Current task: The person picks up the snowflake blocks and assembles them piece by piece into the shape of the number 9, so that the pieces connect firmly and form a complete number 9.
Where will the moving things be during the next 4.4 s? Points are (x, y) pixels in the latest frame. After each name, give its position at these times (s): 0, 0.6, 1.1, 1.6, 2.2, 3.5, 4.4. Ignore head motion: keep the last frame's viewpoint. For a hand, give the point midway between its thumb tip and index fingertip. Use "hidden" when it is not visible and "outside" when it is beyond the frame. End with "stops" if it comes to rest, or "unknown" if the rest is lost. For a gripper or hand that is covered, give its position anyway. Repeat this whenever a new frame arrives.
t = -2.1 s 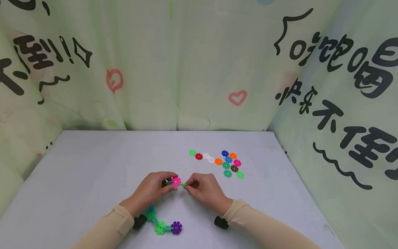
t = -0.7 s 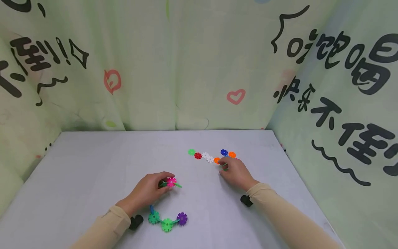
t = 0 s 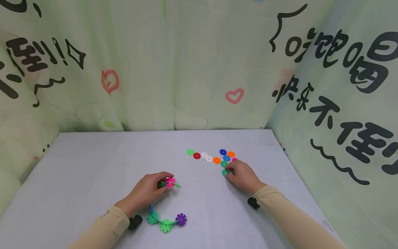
multicolored snowflake block chain: (153, 217) (153, 217) (153, 218) (154, 219) (157, 222) (157, 225) (158, 226)
teal snowflake block: (225, 172) (204, 179) (182, 183) (181, 183) (179, 184) (176, 186) (174, 186)
right hand: (229, 173) (211, 177) (191, 181) (189, 181) (187, 181) (192, 177) (213, 159)

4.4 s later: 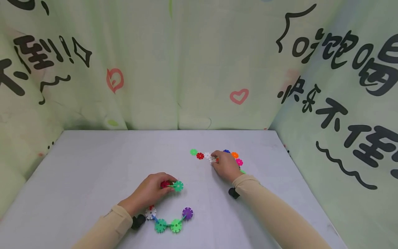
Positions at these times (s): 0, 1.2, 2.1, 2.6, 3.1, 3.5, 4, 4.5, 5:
teal snowflake block: (178, 186) (178, 181) (177, 180) (177, 181) (176, 180) stops
white snowflake block: (211, 159) (187, 183) (184, 183) (184, 185) (182, 184) stops
white snowflake block: (207, 155) (207, 155) (207, 155) (207, 155) (207, 155) (208, 155) (210, 159) (211, 162) (191, 184)
right hand: (217, 159) (192, 185) (190, 184) (190, 186) (208, 164) (213, 154) (213, 159) (214, 161) (198, 181)

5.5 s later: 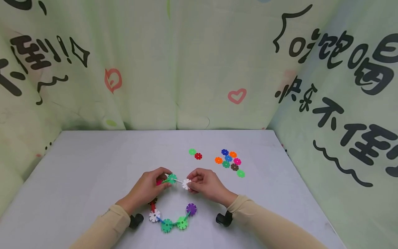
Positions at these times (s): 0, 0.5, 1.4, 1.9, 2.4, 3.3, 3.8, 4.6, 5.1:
white snowflake block: (178, 181) (178, 181) (178, 181) (175, 182) (175, 181) (171, 181) stops
white snowflake block: (187, 184) (186, 185) (185, 184) (182, 184) (180, 182) (178, 182) stops
red snowflake block: (198, 156) (198, 156) (198, 156) (198, 156) (198, 156) (198, 156) (197, 158) (199, 160) (197, 166)
right hand: (193, 182) (193, 182) (191, 182) (191, 182) (189, 180) (205, 160) (205, 159) (205, 160) (203, 167)

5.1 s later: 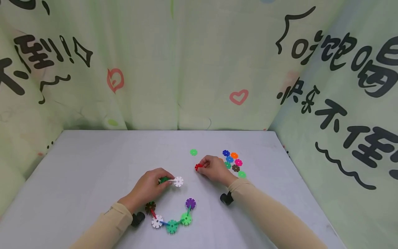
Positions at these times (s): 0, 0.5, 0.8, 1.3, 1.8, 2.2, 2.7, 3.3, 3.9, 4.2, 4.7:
multicolored snowflake block chain: (172, 227) (172, 226) (172, 225) (175, 223) (180, 222) (183, 220) stops
red snowflake block: (198, 167) (187, 185) (186, 183) (184, 181) (185, 180) (185, 181) (185, 180) (184, 181) (181, 181) stops
right hand: (204, 168) (194, 185) (193, 184) (190, 183) (191, 182) (190, 183) (189, 182) (188, 182) (199, 185) (197, 188) (197, 191)

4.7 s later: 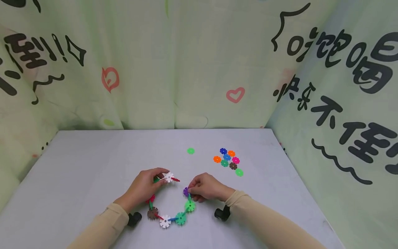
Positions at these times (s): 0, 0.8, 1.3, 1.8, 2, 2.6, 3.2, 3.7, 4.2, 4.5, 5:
multicolored snowflake block chain: (180, 218) (181, 215) (181, 215) (183, 216) (181, 216) (177, 212) (175, 214) (174, 216) stops
right hand: (194, 190) (192, 183) (190, 184) (190, 184) (190, 184) (190, 181) (189, 184) (190, 186) (189, 184) (195, 174) (199, 155)

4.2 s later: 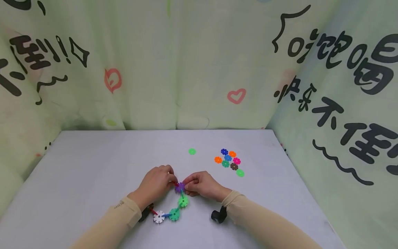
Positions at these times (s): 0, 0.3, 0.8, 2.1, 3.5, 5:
light green snowflake block: (192, 151) (192, 151) (192, 151) (193, 156) (186, 186) (184, 184)
right hand: (191, 184) (197, 175) (200, 156) (200, 157) (194, 187) (192, 186)

